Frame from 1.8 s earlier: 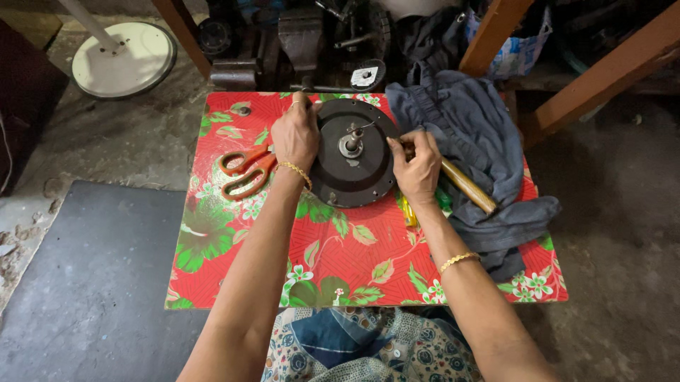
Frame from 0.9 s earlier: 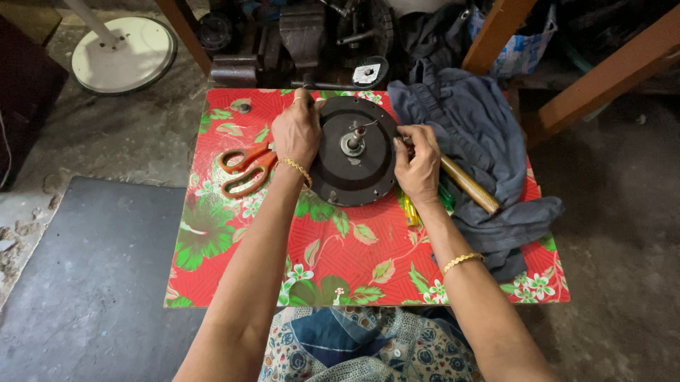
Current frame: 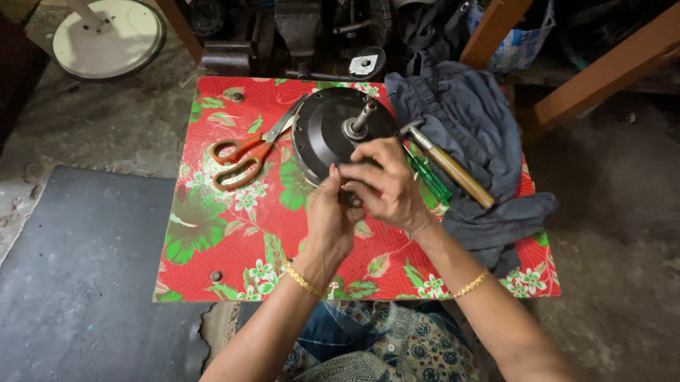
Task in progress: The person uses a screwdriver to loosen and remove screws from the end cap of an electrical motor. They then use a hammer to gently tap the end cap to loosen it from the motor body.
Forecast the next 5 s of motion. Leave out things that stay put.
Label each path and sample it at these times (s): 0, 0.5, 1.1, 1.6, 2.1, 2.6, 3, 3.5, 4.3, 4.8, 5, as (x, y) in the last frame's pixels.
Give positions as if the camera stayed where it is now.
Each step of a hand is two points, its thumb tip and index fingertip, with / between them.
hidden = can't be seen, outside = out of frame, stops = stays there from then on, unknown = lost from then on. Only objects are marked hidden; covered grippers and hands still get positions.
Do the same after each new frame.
green-handled screwdriver: (427, 177) (427, 177) (427, 177) (427, 177) (427, 177) (427, 177) (427, 177) (430, 155) (433, 173) (338, 187) (263, 180)
yellow-handled screwdriver: (407, 202) (407, 202) (407, 202) (407, 202) (407, 202) (407, 202) (407, 202) (407, 202) (407, 202) (407, 202) (411, 176)
small dark screw: (332, 188) (332, 188) (330, 182) (330, 181) (330, 180) (331, 179) (304, 180) (273, 182) (273, 182) (273, 182) hidden
small dark screw: (370, 145) (326, 159) (269, 178) (269, 178) (269, 178) (269, 178) hidden hidden hidden hidden hidden
left hand: (334, 170)/(350, 175) (289, 183)/(287, 174) (340, 188)/(334, 167) (340, 181)/(331, 179) (335, 189)/(336, 178) (339, 187)/(331, 173) (286, 169)/(281, 164) (336, 212)/(335, 205) (432, 192)/(423, 191) (349, 210)/(345, 195) (286, 190)/(278, 157)
right hand: (353, 185)/(351, 172) (393, 133)/(398, 131) (393, 135)/(398, 131) (394, 132)/(398, 130) (393, 133)/(397, 130) (394, 134)/(398, 131) (404, 130)/(402, 127) (420, 176)/(427, 160) (431, 189)/(434, 186) (418, 178)/(425, 168) (405, 183)/(418, 161)

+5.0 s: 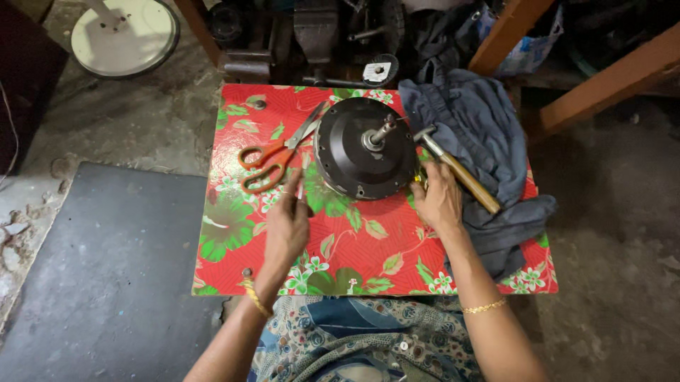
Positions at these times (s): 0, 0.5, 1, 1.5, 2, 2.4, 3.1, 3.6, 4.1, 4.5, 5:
black round electric motor with shaft: (365, 146) (365, 146) (365, 146) (361, 144) (355, 146) (352, 146) (352, 147) (356, 149) (359, 148) (360, 144) (358, 142)
green-handled screwdriver: (299, 195) (281, 185) (281, 178) (296, 170) (279, 158) (281, 147) (263, 190) (262, 172) (247, 177) (239, 157) (240, 169)
yellow-handled screwdriver: (420, 179) (416, 175) (420, 178) (427, 178) (449, 193) (458, 197) (463, 202) (460, 205) (459, 204) (459, 201) (453, 192)
left hand: (304, 194)/(297, 163) (279, 194)/(293, 167) (276, 188)/(289, 160) (324, 153)/(308, 167) (303, 138)/(297, 150) (300, 132)/(293, 149) (291, 149)/(297, 144) (291, 156)/(295, 145) (302, 148)/(294, 153) (318, 139)/(298, 142) (311, 135)/(291, 157)
right hand: (413, 184)/(424, 163) (412, 181)/(419, 167) (418, 180)/(423, 169) (426, 178)/(429, 171) (447, 200)/(445, 183) (453, 206)/(451, 189) (454, 205)/(449, 188) (448, 201)/(449, 190) (446, 194)/(446, 187) (443, 189)/(445, 181) (442, 183)/(441, 184)

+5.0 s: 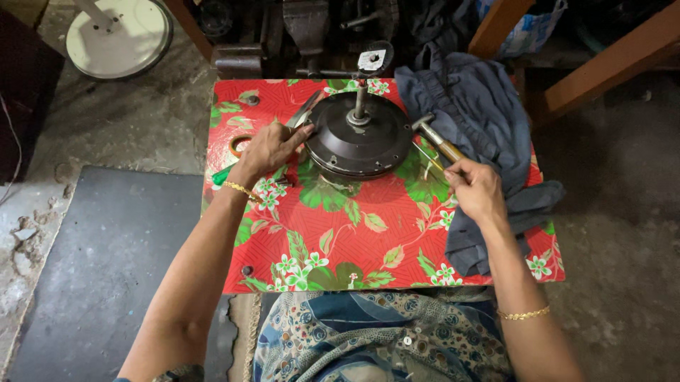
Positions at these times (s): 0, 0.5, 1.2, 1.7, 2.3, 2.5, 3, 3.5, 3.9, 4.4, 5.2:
green-handled screwdriver: (239, 168) (262, 154) (249, 181) (249, 181) (258, 176) (247, 174) (261, 162) (261, 162) (259, 165) (229, 171) (277, 206)
yellow-handled screwdriver: (457, 183) (456, 181) (455, 177) (455, 181) (455, 183) (460, 182) (463, 175) (454, 178) (453, 185) (449, 212) (448, 208)
left hand: (309, 130)/(291, 152) (299, 127)/(293, 148) (294, 176)/(294, 159) (282, 177)/(280, 159) (286, 164)/(286, 156) (281, 159)/(281, 155) (282, 155)/(280, 155) (282, 150)/(286, 158) (285, 148)/(287, 155) (260, 152)/(253, 153) (296, 188)/(295, 184)
right hand: (446, 173)/(445, 174) (446, 172)/(444, 175) (443, 169)/(445, 167) (442, 170)/(444, 168) (442, 172)/(443, 168) (445, 168)/(446, 165) (446, 161)/(447, 160) (440, 164)/(437, 172) (439, 174)/(433, 184) (433, 203)/(436, 206) (432, 198)/(434, 207)

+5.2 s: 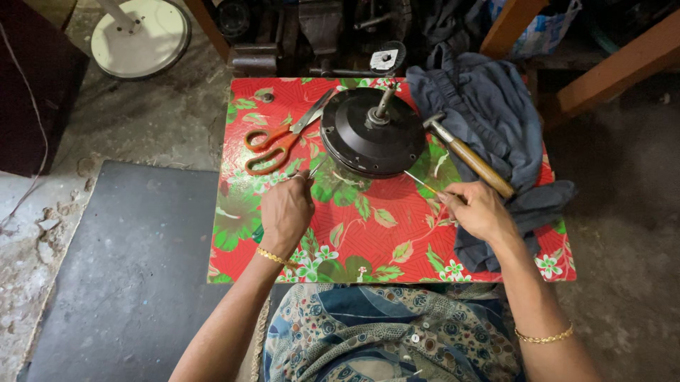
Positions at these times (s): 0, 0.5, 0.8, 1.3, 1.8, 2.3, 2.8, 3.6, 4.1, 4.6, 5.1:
green-handled screwdriver: (289, 199) (284, 191) (286, 187) (273, 170) (271, 181) (280, 178) (280, 177) (282, 156) (291, 131) (292, 134) (354, 118)
yellow-handled screwdriver: (457, 206) (456, 207) (456, 207) (444, 203) (442, 204) (437, 206) (419, 224) (481, 185) stops
left hand: (308, 182)/(307, 179) (303, 176)/(301, 180) (305, 173)/(308, 174) (289, 162)/(292, 158) (298, 165)/(297, 165) (307, 160)/(306, 159) (296, 164)/(296, 162) (296, 148)/(296, 143) (303, 127)/(301, 127) (308, 123)/(305, 125) (399, 139)/(358, 91)
right hand: (441, 195)/(443, 205) (439, 196)/(442, 205) (439, 196)/(442, 207) (432, 195)/(435, 205) (427, 196)/(431, 204) (424, 195)/(427, 203) (413, 218)/(419, 223) (465, 175)/(463, 163) (465, 175)/(463, 163) (469, 179)/(466, 167) (468, 179)/(467, 167)

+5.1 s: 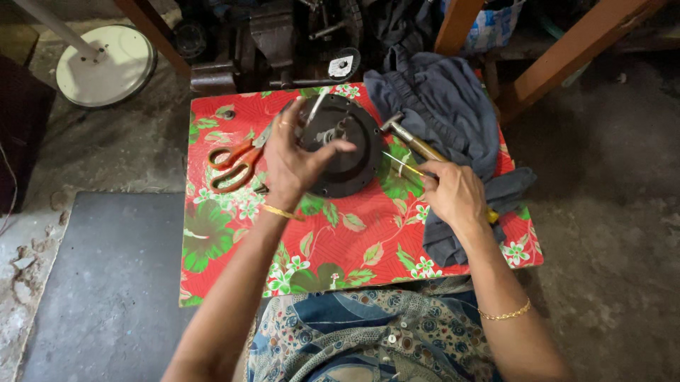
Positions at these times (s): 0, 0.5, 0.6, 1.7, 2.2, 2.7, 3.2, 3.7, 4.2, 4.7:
black round electric motor with shaft: (336, 145) (331, 140) (330, 138) (326, 139) (321, 142) (320, 140) (324, 138) (323, 137) (320, 135) (326, 137)
green-handled screwdriver: (302, 129) (316, 125) (306, 125) (293, 123) (262, 155) (302, 186) (298, 182) (296, 182) (298, 182) (296, 188)
yellow-handled screwdriver: (440, 185) (441, 189) (442, 185) (423, 181) (414, 192) (428, 171) (432, 172) (424, 197) (411, 207) (416, 205)
left hand: (349, 146)/(302, 103) (346, 117)/(325, 115) (335, 114)/(314, 111) (323, 119)/(308, 118) (296, 147)/(268, 153) (341, 204)/(286, 143) (345, 184)/(292, 139) (345, 181)/(287, 140) (343, 180)/(287, 140) (339, 183)/(310, 145)
right hand: (424, 178)/(423, 166) (427, 181)/(424, 169) (425, 177)/(422, 164) (410, 175)/(408, 167) (407, 182)/(395, 185) (409, 160)/(409, 154) (412, 162)/(413, 153) (404, 188)/(403, 180) (400, 188)/(394, 203) (404, 191)/(401, 206)

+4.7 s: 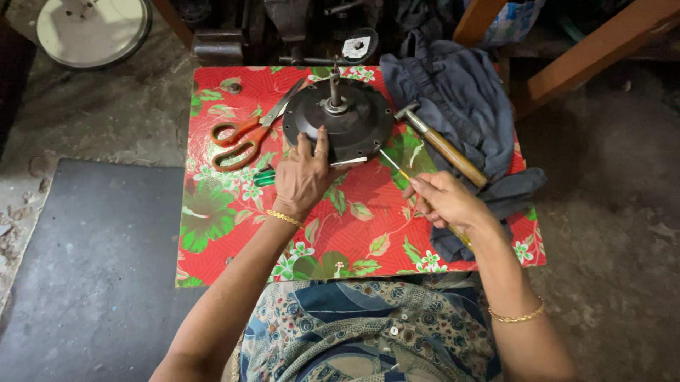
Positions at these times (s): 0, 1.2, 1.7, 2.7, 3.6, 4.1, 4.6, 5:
green-handled screwdriver: (303, 172) (303, 164) (313, 163) (313, 163) (313, 163) (331, 162) (456, 117) hidden
yellow-handled screwdriver: (425, 198) (415, 182) (431, 179) (422, 168) (410, 206) stops
left hand: (347, 170)/(320, 127) (356, 164)/(320, 124) (356, 153)/(333, 124) (360, 157)/(335, 128) (358, 151)/(334, 124) (351, 150)/(338, 128) (375, 151)/(346, 124) (369, 154)/(353, 120)
right hand: (415, 184)/(410, 198) (398, 171)/(401, 191) (411, 166)/(417, 172) (412, 166)/(423, 172) (387, 181)/(388, 160) (390, 150)/(391, 160) (533, 53)/(515, 72) (404, 126)/(412, 125)

